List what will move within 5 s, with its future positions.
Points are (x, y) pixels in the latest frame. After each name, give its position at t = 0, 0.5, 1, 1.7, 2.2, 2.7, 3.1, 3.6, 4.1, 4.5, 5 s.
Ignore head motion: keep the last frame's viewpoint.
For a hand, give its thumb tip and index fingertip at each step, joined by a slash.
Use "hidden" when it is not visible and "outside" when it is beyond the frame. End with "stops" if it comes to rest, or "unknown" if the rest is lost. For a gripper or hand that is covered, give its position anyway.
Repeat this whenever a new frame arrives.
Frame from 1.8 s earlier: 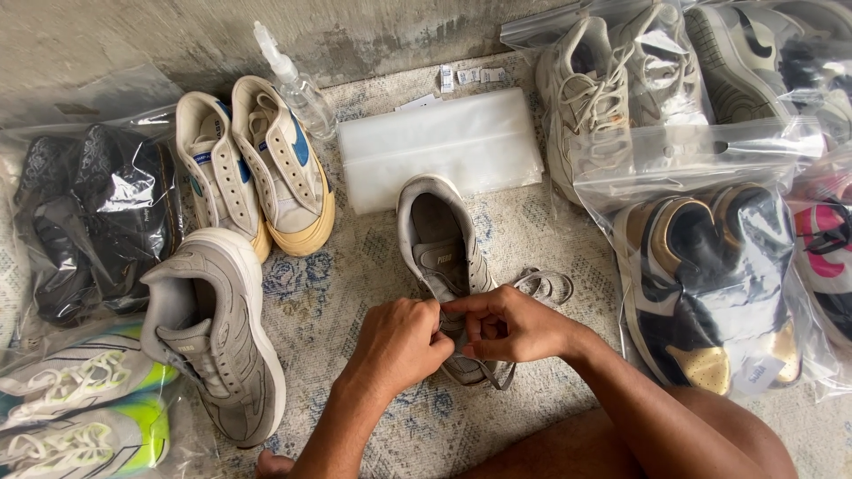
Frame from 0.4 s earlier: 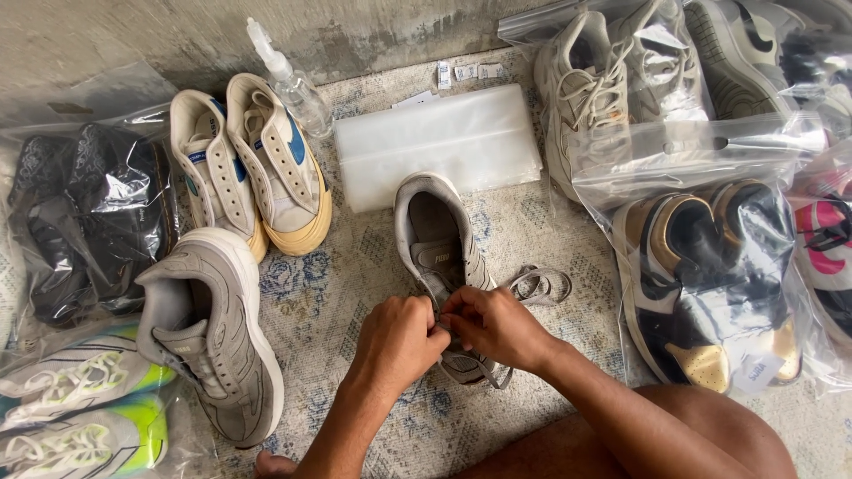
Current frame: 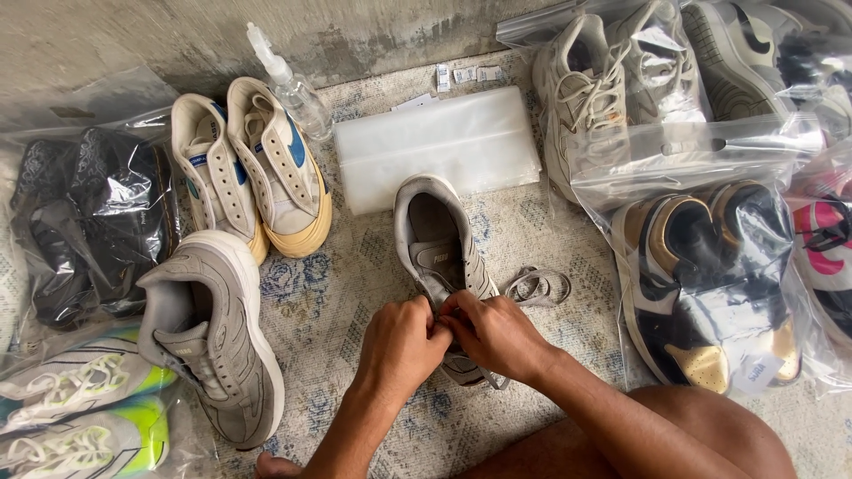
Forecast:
grey shoelace: (495, 326) (480, 330) (479, 329) (482, 326) (478, 326) (476, 323) (472, 322) stops
left hand: (439, 327)/(429, 332) (436, 339)/(434, 336) (439, 340)/(434, 339) (427, 320)/(436, 282) (429, 327)/(423, 311) (430, 327)/(421, 308) (429, 326)/(420, 305) (434, 330)/(422, 308) (440, 337)/(432, 309) (436, 329)/(440, 305) (442, 324)/(440, 307)
right hand: (454, 321)/(452, 318) (462, 324)/(452, 318) (465, 328)/(445, 306) (459, 312)/(445, 316) (455, 316)/(444, 311) (454, 314)/(449, 308) (454, 315)/(450, 304) (464, 304)/(460, 291) (479, 296)/(478, 290) (464, 304)/(455, 294) (467, 314)/(467, 312)

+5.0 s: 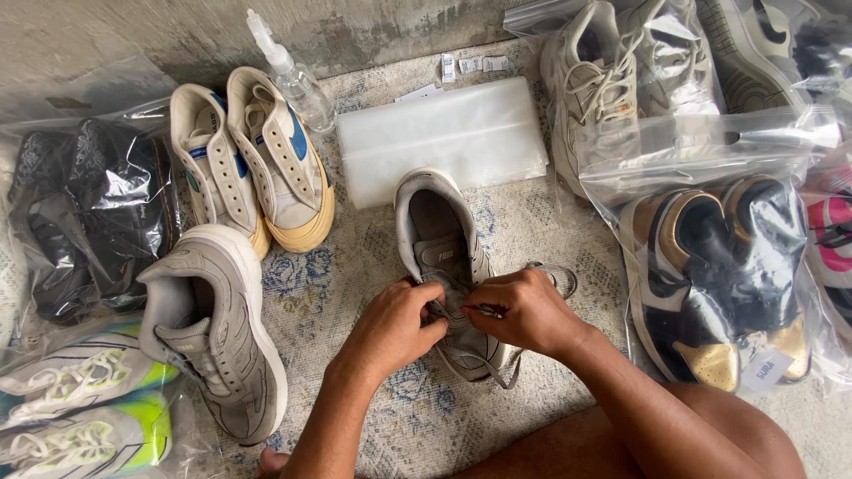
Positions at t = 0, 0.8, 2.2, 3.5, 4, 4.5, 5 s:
grey shoelace: (473, 314) (474, 303) (475, 310) (475, 268) (446, 246) (394, 246) (466, 341)
left hand: (444, 323)/(442, 305) (431, 333)/(440, 285) (361, 271)/(364, 256) (451, 272)/(454, 232) (331, 235)/(340, 219) (70, 270)/(95, 259) (346, 355)/(379, 360)
right hand: (469, 313)/(469, 311) (492, 294)/(491, 271) (578, 226)/(595, 251) (492, 264)/(491, 236) (498, 265)/(496, 247) (530, 244)/(533, 256) (537, 352)/(551, 375)

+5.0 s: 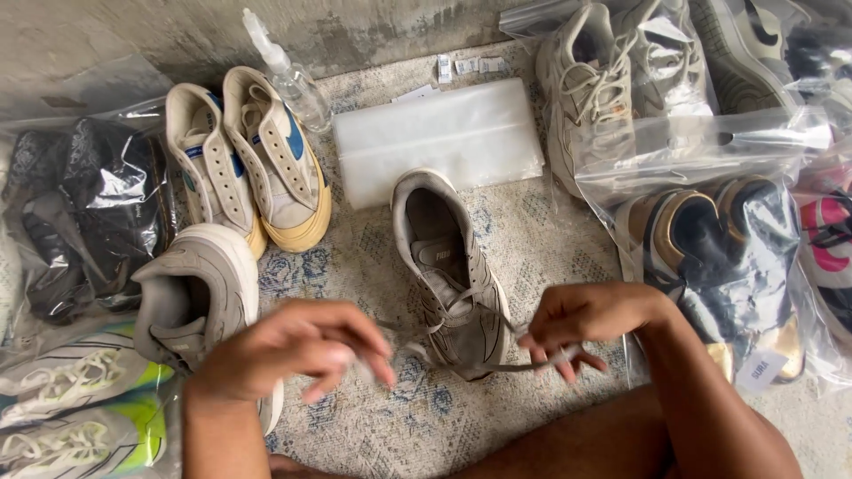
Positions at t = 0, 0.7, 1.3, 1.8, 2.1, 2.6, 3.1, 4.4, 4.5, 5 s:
grey shoelace: (463, 339) (464, 301) (452, 294) (440, 289) (439, 286) (443, 285) (441, 286) (443, 287) (442, 287) (438, 279)
left hand: (344, 354)/(377, 359) (459, 296)/(453, 296) (439, 272)/(432, 271) (435, 262)/(426, 266) (426, 255)/(420, 263) (439, 256)/(436, 259) (439, 257)/(437, 255) (445, 255)/(442, 249) (443, 254)/(440, 246) (418, 244)/(418, 232)
right hand: (533, 350)/(548, 372) (487, 302)/(490, 292) (467, 292)/(464, 282) (450, 280)/(453, 278) (452, 278)/(455, 277) (448, 270)/(448, 271) (445, 272)/(443, 271) (439, 281)/(436, 280) (438, 281)/(435, 280) (432, 300)/(441, 293)

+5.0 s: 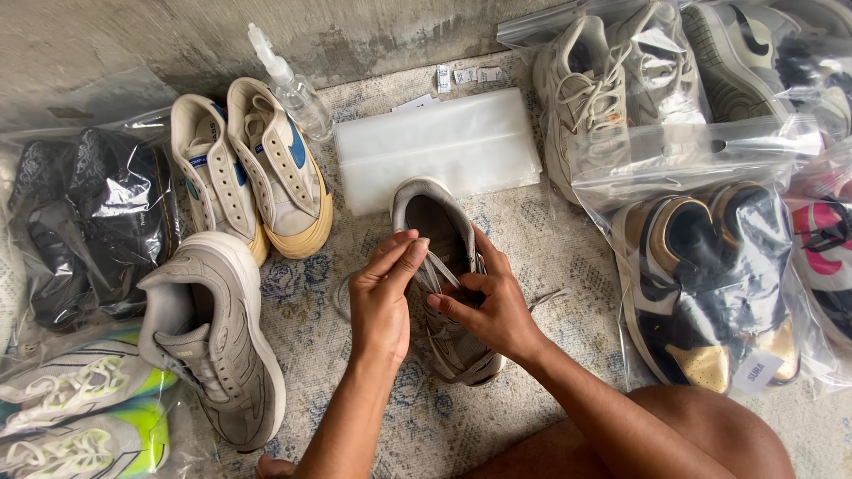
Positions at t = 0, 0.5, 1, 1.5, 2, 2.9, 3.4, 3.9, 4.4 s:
grey shoelace: (439, 282) (440, 286) (453, 294) (451, 295) (450, 295) (452, 304) (447, 298) (453, 292) (451, 290)
left hand: (420, 247)/(420, 235) (429, 247)/(427, 237) (458, 259)/(458, 250) (443, 246)/(453, 235) (438, 245)/(423, 211) (441, 314)/(435, 305) (450, 301)/(440, 300) (449, 263)/(446, 266) (447, 261)/(445, 261)
right hand: (434, 303)/(442, 295) (447, 277)/(453, 246) (458, 274)/(455, 267) (464, 267)/(460, 261) (466, 251)/(470, 220) (471, 305)/(475, 287) (461, 294)/(471, 292) (459, 271)/(461, 271) (457, 268)/(453, 267)

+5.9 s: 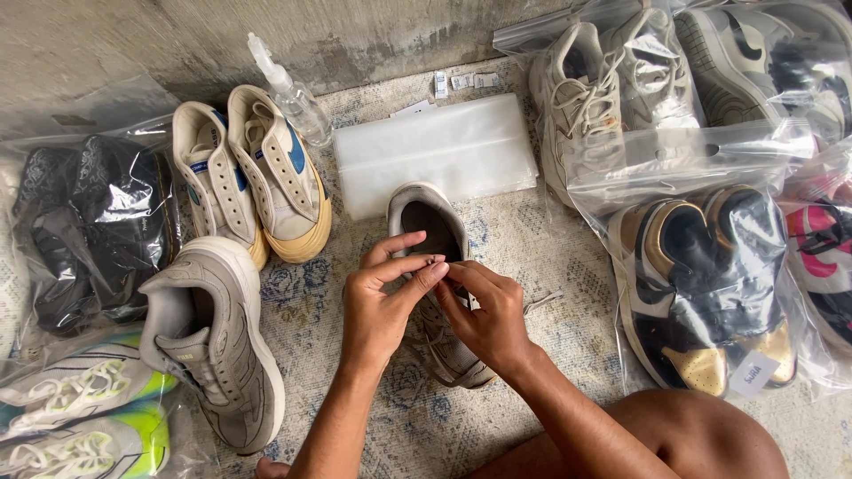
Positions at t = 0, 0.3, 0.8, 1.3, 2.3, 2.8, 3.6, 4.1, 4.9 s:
grey shoelace: (441, 299) (440, 299) (436, 293) (428, 289) (440, 296) (440, 296) (440, 294) (441, 289) (444, 279)
left hand: (443, 269)/(439, 259) (441, 266)/(440, 256) (428, 258)/(426, 249) (411, 250)/(406, 241) (449, 261)/(446, 250) (451, 260)/(449, 251) (439, 255)/(441, 251) (433, 252)/(442, 249) (445, 303)/(440, 308)

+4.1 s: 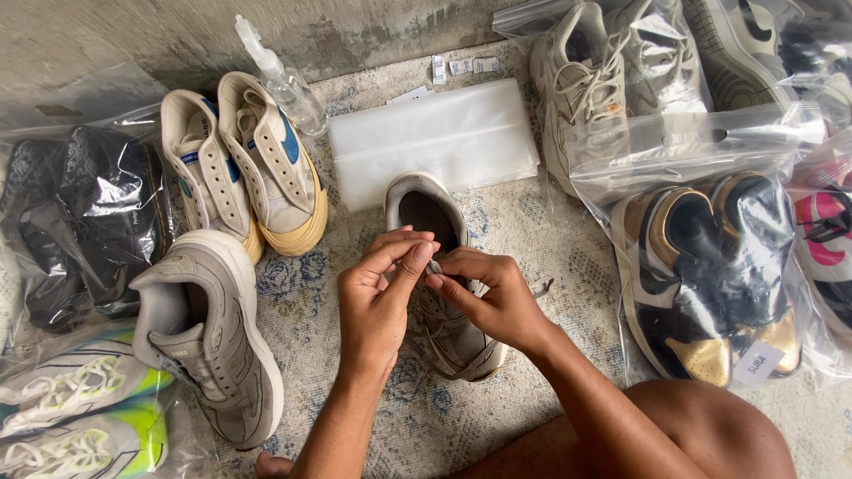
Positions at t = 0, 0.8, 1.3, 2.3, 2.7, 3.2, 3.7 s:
left hand: (428, 246)/(438, 243) (443, 298)/(437, 303) (432, 272)/(436, 298) (438, 255)/(442, 241) (443, 256)/(447, 242) (454, 261)/(449, 241) (423, 249)/(425, 236)
right hand: (437, 280)/(429, 281) (445, 273)/(443, 275) (442, 267)/(440, 270) (449, 267)/(439, 248) (446, 272)/(434, 251) (450, 274)/(438, 265) (441, 286)/(445, 279)

